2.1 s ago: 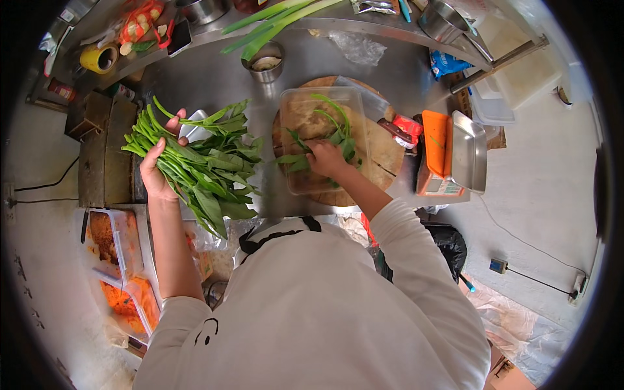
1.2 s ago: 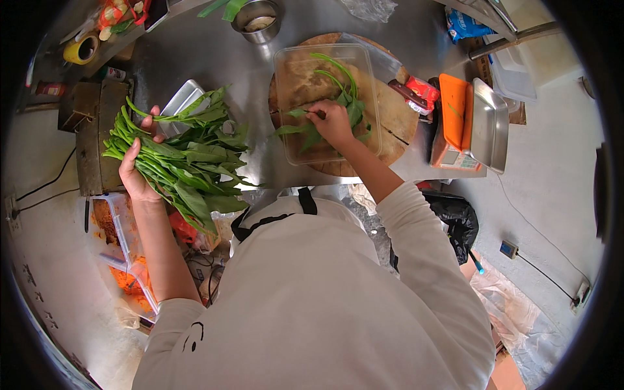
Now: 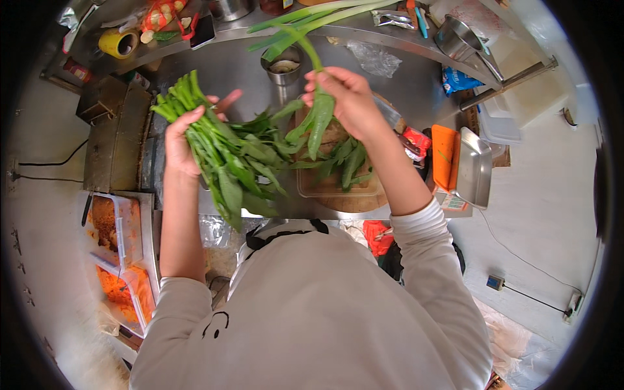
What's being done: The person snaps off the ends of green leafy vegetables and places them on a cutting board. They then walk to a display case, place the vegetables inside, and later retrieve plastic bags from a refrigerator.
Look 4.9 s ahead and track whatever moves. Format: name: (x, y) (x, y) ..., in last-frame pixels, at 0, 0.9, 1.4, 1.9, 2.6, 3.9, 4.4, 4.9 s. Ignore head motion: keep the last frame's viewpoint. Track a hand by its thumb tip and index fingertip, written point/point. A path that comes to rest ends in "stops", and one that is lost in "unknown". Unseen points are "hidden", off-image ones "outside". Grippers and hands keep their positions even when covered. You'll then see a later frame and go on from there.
bunch of water spinach: (220, 148) (234, 166) (247, 150) (249, 148) (253, 148) (218, 173) (237, 161) (241, 156)
water spinach stalk: (320, 96) (350, 145) hidden hidden hidden hidden hidden hidden
water spinach stalk: hidden hidden hidden hidden (286, 97) (355, 143) hidden hidden
left hand: (199, 110)/(214, 99) (211, 122)/(223, 118) (245, 126)/(257, 106) (251, 131)/(265, 99) (247, 112)/(250, 101) (204, 141)/(209, 130) (232, 136)/(248, 112) (240, 126)/(243, 114)
right hand: (321, 74)/(309, 77) (375, 123)/(381, 114) (259, 125)/(263, 112) (264, 129)/(269, 114) (291, 101)/(297, 96) (364, 125)/(362, 119) (256, 142)/(257, 127) (276, 116)/(274, 116)

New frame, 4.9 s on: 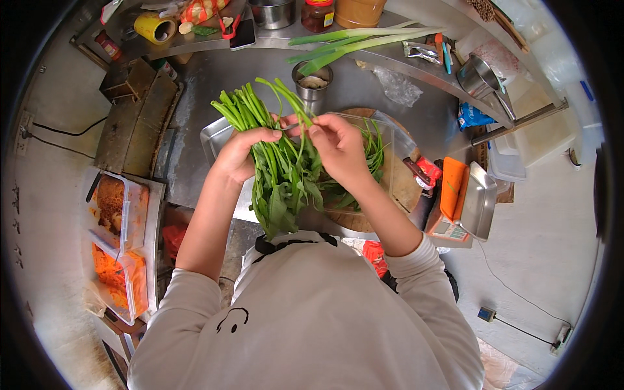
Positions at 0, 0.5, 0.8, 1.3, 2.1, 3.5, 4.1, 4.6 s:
bunch of water spinach: (273, 161) (275, 156) (279, 154) (262, 149) (231, 165) (233, 163) (263, 161) (278, 162)
water spinach stalk: (304, 127) (318, 128) (304, 129) (354, 105) (371, 163) hidden hidden hidden
water spinach stalk: hidden hidden hidden hidden hidden (382, 140) (373, 164) hidden
left hand: (277, 132)/(281, 122) (283, 121)/(290, 113) (292, 119)/(290, 115) (270, 109)/(267, 105) (214, 127)/(213, 124) (220, 122)/(220, 116) (260, 136)/(269, 122) (280, 151)/(307, 111)
right hand: (310, 129)/(308, 129) (322, 125)/(313, 124) (309, 131)/(305, 129) (372, 98)/(363, 106) (394, 154)/(395, 151) (387, 126)/(380, 128) (391, 141)/(390, 135) (296, 156)/(298, 146)

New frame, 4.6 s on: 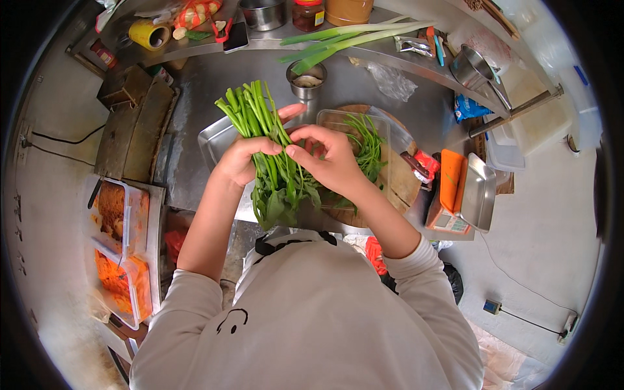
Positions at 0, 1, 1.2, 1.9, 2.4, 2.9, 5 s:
bunch of water spinach: (273, 159) (229, 168) (245, 171) (275, 159) (259, 157) (230, 158) (234, 165)
water spinach stalk: hidden hidden hidden (298, 141) (349, 123) (387, 138) (378, 159)
left hand: (274, 148)/(299, 108) (209, 132)/(217, 122) (235, 138)/(243, 127) (278, 142)/(292, 118) (261, 136)/(277, 105) (214, 129)/(223, 110) (215, 126)/(216, 123)
right hand: (291, 152)/(292, 143) (381, 141)/(387, 140) (385, 141)/(387, 135) (296, 150)/(296, 140) (357, 114)/(346, 109) (402, 117)/(393, 114) (385, 135)/(385, 135)

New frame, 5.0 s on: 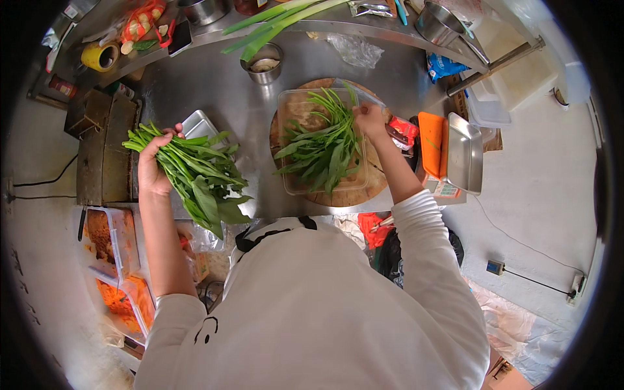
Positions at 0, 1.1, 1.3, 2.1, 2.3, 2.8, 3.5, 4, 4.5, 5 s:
bunch of water spinach: (193, 172) (227, 163) (228, 162) (204, 167) (211, 168) (248, 148) (206, 156) (210, 166) (226, 153) (269, 151)
water spinach stalk: hidden (223, 151) (242, 130) (338, 127) (339, 132) hidden hidden hidden hidden hidden
water spinach stalk: hidden hidden hidden hidden hidden hidden (349, 112) (345, 126) hidden hidden
left hand: (166, 137)/(168, 133) (224, 131)/(234, 97) (227, 129)/(244, 99) (184, 132)/(188, 127) (191, 132)/(196, 126) (248, 118)/(259, 111) (197, 121)/(205, 116) (190, 132)/(202, 127) (222, 123)/(232, 111) (270, 119)/(293, 98)
right hand: (352, 106)/(352, 106) (233, 149)/(235, 132) (243, 135)/(241, 125) (339, 108)/(337, 107) (339, 121)/(340, 115) (260, 129)/(260, 111) (351, 88)/(342, 88) (334, 127)/(335, 123) (333, 117)/(338, 111) (291, 120)/(286, 114)

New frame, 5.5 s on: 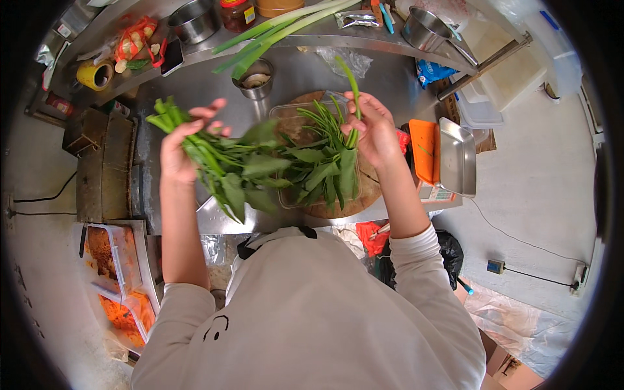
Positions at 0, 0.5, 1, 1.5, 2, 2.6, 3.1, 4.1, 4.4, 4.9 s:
bunch of water spinach: (219, 161) (195, 179) (204, 177) (205, 176) (255, 178) (287, 174) (292, 171) (293, 170) (293, 171) (289, 167)
water spinach stalk: (353, 132) (337, 140) (339, 146) (337, 154) hidden hidden hidden hidden hidden hidden
left hand: (196, 124)/(207, 113) (161, 143)/(170, 133) (173, 135)/(183, 127) (205, 145)/(209, 141) (277, 177)/(278, 175) (322, 169)/(320, 155) (324, 152)/(318, 150) (325, 154)/(321, 151) (324, 153)/(320, 151) (320, 149)/(316, 144)
right hand: (361, 99)/(351, 96) (335, 111)/(333, 111) (341, 112)/(342, 111) (344, 144)/(341, 135) (327, 167)/(326, 163) (339, 157)/(338, 154) (329, 155)/(330, 151) (326, 149)/(326, 143) (325, 147)/(326, 142) (346, 137)/(348, 131)

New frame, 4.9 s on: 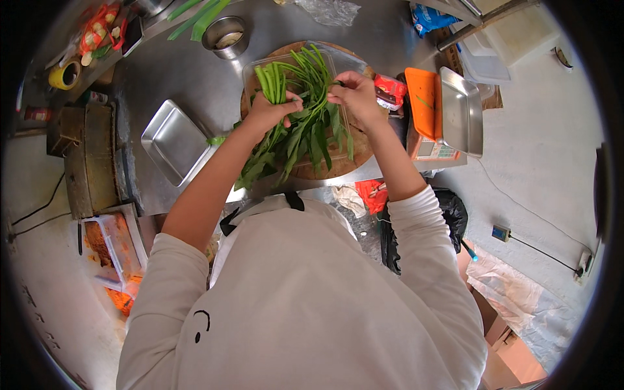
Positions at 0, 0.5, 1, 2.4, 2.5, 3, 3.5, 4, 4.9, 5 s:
bunch of water spinach: (267, 127) (178, 138) (169, 130) (215, 127) (220, 124) (218, 116) (202, 117) (169, 117) (160, 149) (160, 153)
large-leaved water spinach stalk: hidden hidden hidden hidden hidden (236, 93) (227, 93) (275, 42) (318, 41) (317, 44)
left hand: (300, 104)/(297, 98) (193, 100)/(199, 92) (171, 77)/(178, 70) (186, 52)/(204, 73) (186, 52)/(203, 70) (188, 51)/(217, 48) (189, 60)/(192, 60) (165, 76)/(169, 57) (152, 115)/(160, 102) (150, 119)/(156, 108)
right hand: (331, 88)/(333, 82) (390, 170)/(393, 167) (411, 234)/(413, 235) (217, 101)/(220, 86) (214, 97)/(218, 85) (225, 75)/(229, 73) (216, 81)/(225, 69) outside outside outside

